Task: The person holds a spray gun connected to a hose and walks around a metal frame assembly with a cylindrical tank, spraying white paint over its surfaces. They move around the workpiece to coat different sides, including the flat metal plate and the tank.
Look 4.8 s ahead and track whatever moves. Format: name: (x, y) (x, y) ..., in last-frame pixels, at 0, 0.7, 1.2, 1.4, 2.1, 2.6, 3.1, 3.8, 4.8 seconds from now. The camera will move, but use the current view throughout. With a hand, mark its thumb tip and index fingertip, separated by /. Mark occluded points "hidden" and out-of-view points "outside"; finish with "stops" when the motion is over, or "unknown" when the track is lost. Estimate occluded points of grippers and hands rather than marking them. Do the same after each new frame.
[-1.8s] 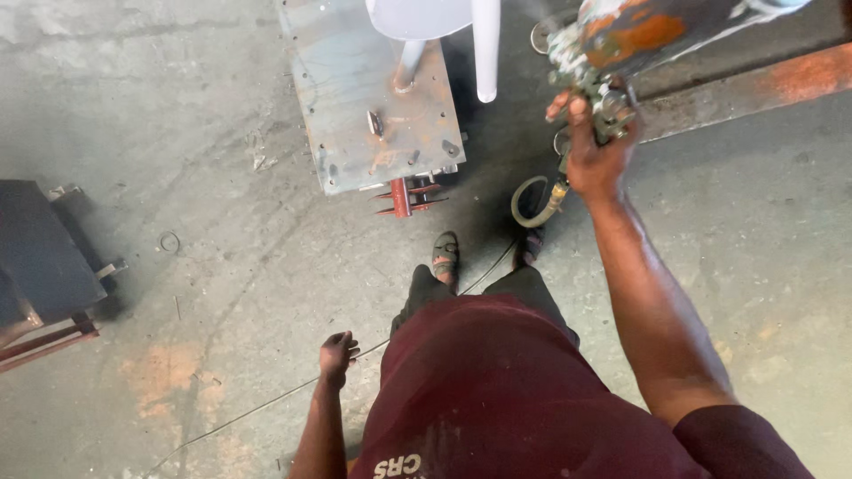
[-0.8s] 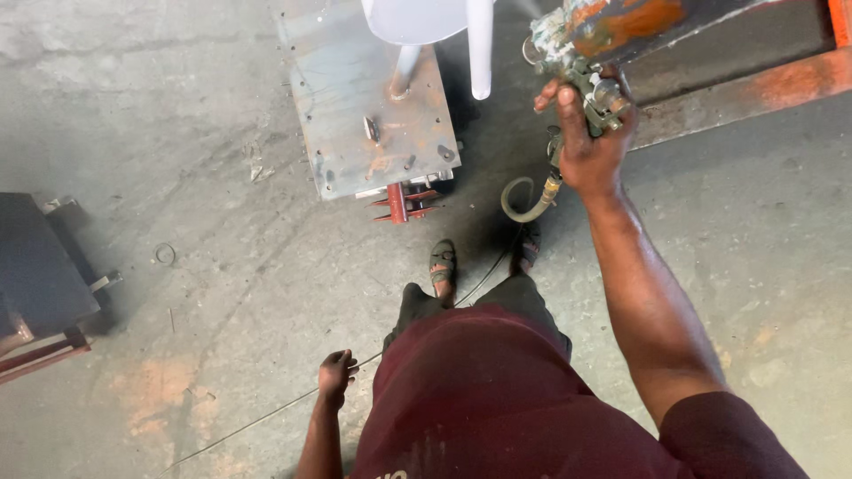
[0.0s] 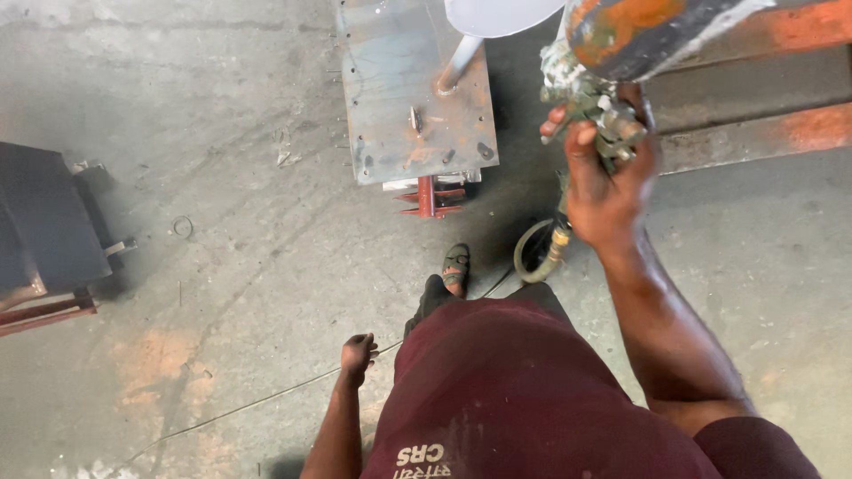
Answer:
paint-stained spray gun with cup and air hose: (619, 60) (545, 48) (539, 57) (534, 62) (534, 73) (623, 141) (569, 126) (573, 123) (618, 90)
left hand: (374, 326)/(375, 330) (369, 347)/(372, 351) (372, 335)/(375, 339) (369, 340)/(371, 344) (366, 342)/(368, 345) (358, 342)/(361, 346) (343, 318)/(345, 321) (347, 328)/(350, 331) (354, 324)/(356, 328)
right hand: (584, 126)/(577, 108) (512, 89)/(537, 61) (506, 96)/(528, 65) (493, 110)/(505, 91) (498, 137)/(505, 122) (556, 193)/(560, 172) (504, 176)/(511, 170) (510, 175)/(518, 168) (533, 133)/(538, 130)

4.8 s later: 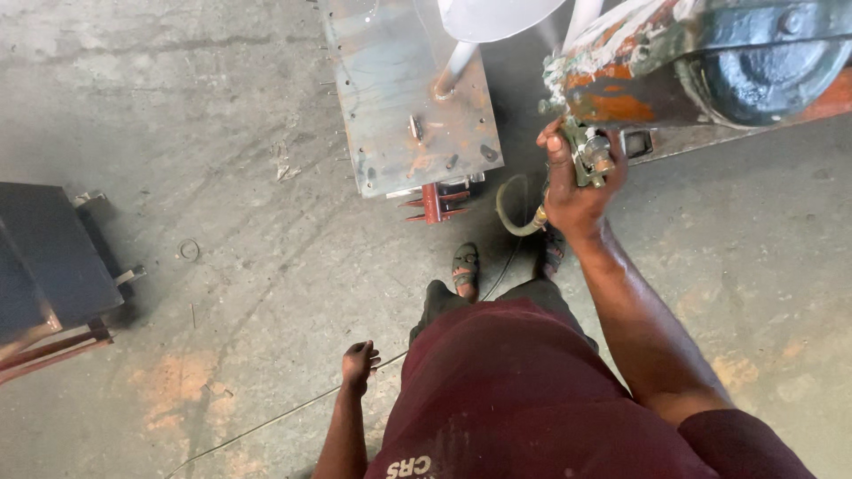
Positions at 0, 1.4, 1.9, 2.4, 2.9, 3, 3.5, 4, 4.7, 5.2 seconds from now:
paint-stained spray gun with cup and air hose: (639, 87) outside outside outside outside outside outside outside outside outside
left hand: (373, 336)/(375, 338) (431, 328)/(432, 331) (481, 343)/(480, 346) (422, 289)/(423, 292) (410, 266)/(412, 271) (415, 270)/(417, 277) (407, 266)/(409, 272) (428, 264)/(429, 269) (551, 192)/(529, 186) (686, 138)/(676, 103)
right hand: (551, 137)/(556, 133) outside outside outside outside outside outside outside outside (669, 70)/(679, 51)

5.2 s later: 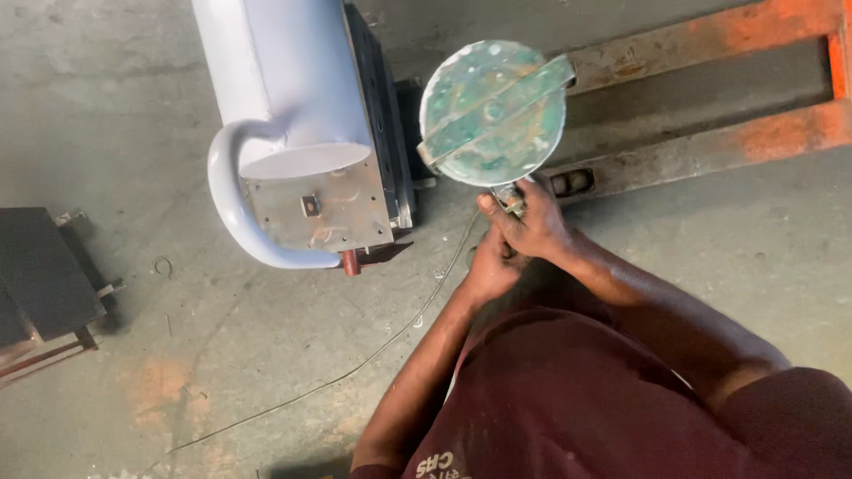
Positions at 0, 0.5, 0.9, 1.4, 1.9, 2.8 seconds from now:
paint-stained spray gun with cup and air hose: (493, 124) (513, 180) (517, 112) outside outside (403, 16)
left hand: (529, 251)/(522, 216) (546, 263)/(546, 242) (586, 191)/(563, 178) (500, 273)/(477, 269) (500, 285)/(475, 287) (486, 292)/(462, 293)
right hand: (486, 207)/(500, 186) (505, 242)/(501, 225) (543, 163)/(534, 149) (485, 64)/(484, 52) outside (384, 27)/(380, 23)

